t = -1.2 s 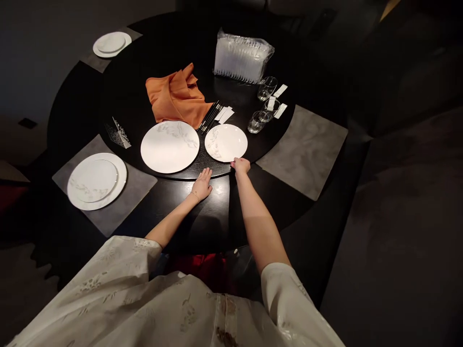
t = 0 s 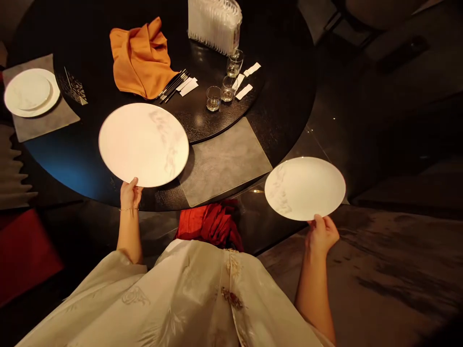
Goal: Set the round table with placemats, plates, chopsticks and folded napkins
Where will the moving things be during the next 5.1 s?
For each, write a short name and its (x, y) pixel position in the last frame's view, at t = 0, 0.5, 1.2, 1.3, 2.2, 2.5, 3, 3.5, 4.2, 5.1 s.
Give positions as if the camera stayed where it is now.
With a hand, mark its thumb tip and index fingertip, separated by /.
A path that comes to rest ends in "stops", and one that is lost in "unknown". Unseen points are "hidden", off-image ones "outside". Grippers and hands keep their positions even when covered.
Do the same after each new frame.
large white plate: (143, 145) (232, 166) (233, 159) (233, 159) (232, 158) (232, 158) (232, 158) (224, 162) (221, 163) (221, 160)
small white plate: (305, 188) (310, 139) (235, 158) (233, 158) (233, 159) (233, 159) (233, 159) (226, 162) (222, 164) (222, 161)
left hand: (140, 175)/(137, 168) (211, 152)/(211, 157) (207, 158)/(208, 165) (208, 160)/(208, 165) (184, 189)/(183, 191) (185, 191)/(184, 193) (194, 182)/(193, 182) (203, 179)/(202, 180) (207, 177)/(198, 177) (205, 166)/(200, 165)
right hand: (317, 214)/(316, 217) (336, 151)/(333, 155) (241, 140)/(246, 143) (240, 141)/(245, 144) (263, 152)/(264, 154) (264, 152)/(266, 155) (262, 150)/(264, 152) (249, 155)/(251, 157) (242, 159)/(249, 158) (253, 97)/(249, 90)

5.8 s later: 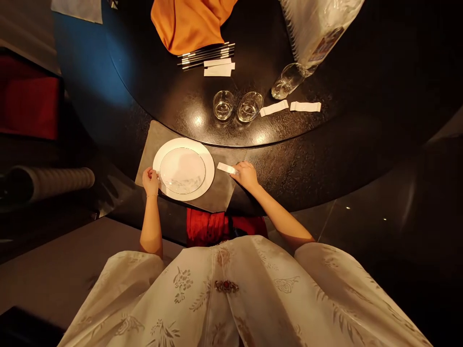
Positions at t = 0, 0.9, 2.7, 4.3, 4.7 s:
white chopstick rest: (274, 108) (279, 106) hidden outside outside
white chopstick rest: (305, 107) (299, 110) outside (112, 19) (112, 19)
left hand: (154, 171)/(153, 167) (281, 109)/(281, 100) unknown
right hand: (231, 173)/(231, 168) (311, 116)/(312, 113) outside outside outside

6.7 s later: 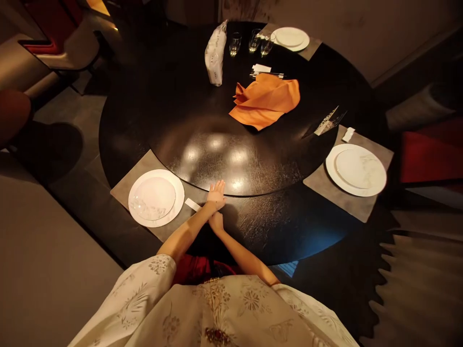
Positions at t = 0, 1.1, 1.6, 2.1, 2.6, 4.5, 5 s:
bunch of black chopsticks: (266, 75) (266, 75) (276, 124) (264, 132) (247, 174) (165, 223) (167, 226)
small white paper packets: (262, 68) (262, 68) (262, 68) (262, 68) (262, 68) (262, 68) (274, 132)
left hand: (226, 198)/(226, 184) (205, 184)/(198, 176) (256, 210)/(259, 198) (227, 194)/(231, 186) (235, 188)/(236, 184) (166, 236)/(165, 232) (166, 238)/(165, 235)
right hand: (206, 212)/(206, 216) (212, 199)/(208, 197) (275, 137)/(281, 137) (255, 140)/(259, 142) (243, 179)/(244, 182) (180, 212)/(182, 217) (266, 132)/(278, 137)

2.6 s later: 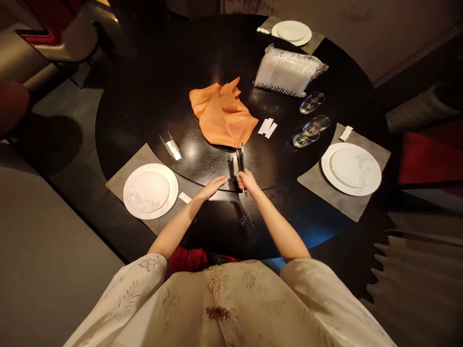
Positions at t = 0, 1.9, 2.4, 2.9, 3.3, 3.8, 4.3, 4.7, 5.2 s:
bunch of black chopsticks: (239, 168) (158, 214) (159, 217) (177, 192) (154, 218) (112, 240) (109, 248) (144, 232) (302, 280)
small white paper packets: (268, 127) (268, 127) (269, 126) (238, 156) (181, 207) (134, 230) (137, 238) (170, 224) (293, 245)
left hand: (228, 182)/(230, 179) (160, 227)/(159, 223) (159, 229)/(159, 226) (186, 189)/(188, 190) (171, 207)/(171, 214) (119, 227)/(121, 226) (121, 234)/(123, 233) (163, 222)/(164, 223) (305, 260)/(299, 258)
right hand: (236, 173)/(238, 176) (174, 205)/(176, 209) (263, 127)/(275, 133) (236, 157)/(235, 161) (169, 213)/(170, 219) (171, 226)/(173, 227) (170, 219)/(176, 216) (159, 231)/(162, 231) (300, 266)/(293, 258)

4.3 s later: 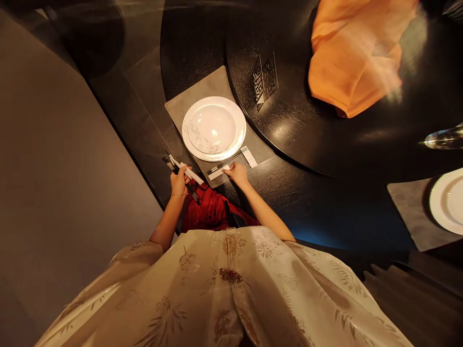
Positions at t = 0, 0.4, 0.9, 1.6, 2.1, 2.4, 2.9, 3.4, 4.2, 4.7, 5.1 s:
bunch of black chopsticks: (182, 176) (226, 174) (385, 277) outside outside outside outside outside outside outside (460, 254)
small white paper packets: (192, 175) (242, 181) outside hidden outside outside outside outside outside outside outside
small white paper packet: (218, 173) (222, 178) (227, 185) stops
left hand: (186, 167)/(186, 166) (241, 173)/(237, 174) (422, 283)/(398, 273) outside outside outside outside outside outside outside (460, 240)/(449, 241)
right hand: (224, 170)/(230, 170) (235, 181)/(231, 181) (385, 278)/(376, 266) outside outside outside outside outside outside outside outside

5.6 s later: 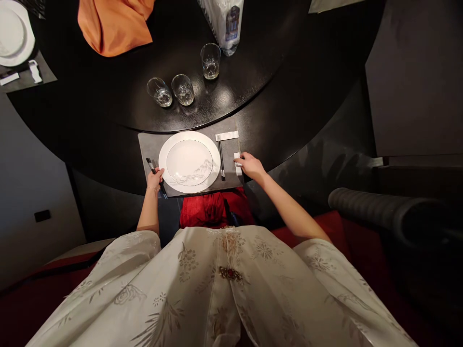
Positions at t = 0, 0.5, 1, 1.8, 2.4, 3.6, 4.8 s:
bunch of black chopsticks: (157, 177) (155, 178) (148, 179) (389, 104) outside outside outside
small white paper packets: (238, 163) (238, 161) (236, 164) (443, 133) outside hidden outside
small white paper packet: (228, 167) (228, 168) (227, 168) (245, 168) stops
left hand: (164, 170)/(162, 170) (163, 169)/(161, 171) (147, 163)/(153, 164) (403, 71)/(413, 69) outside outside outside
right hand: (241, 164)/(237, 162) (242, 160)/(242, 161) (230, 169)/(231, 170) (427, 131)/(403, 135) outside outside outside

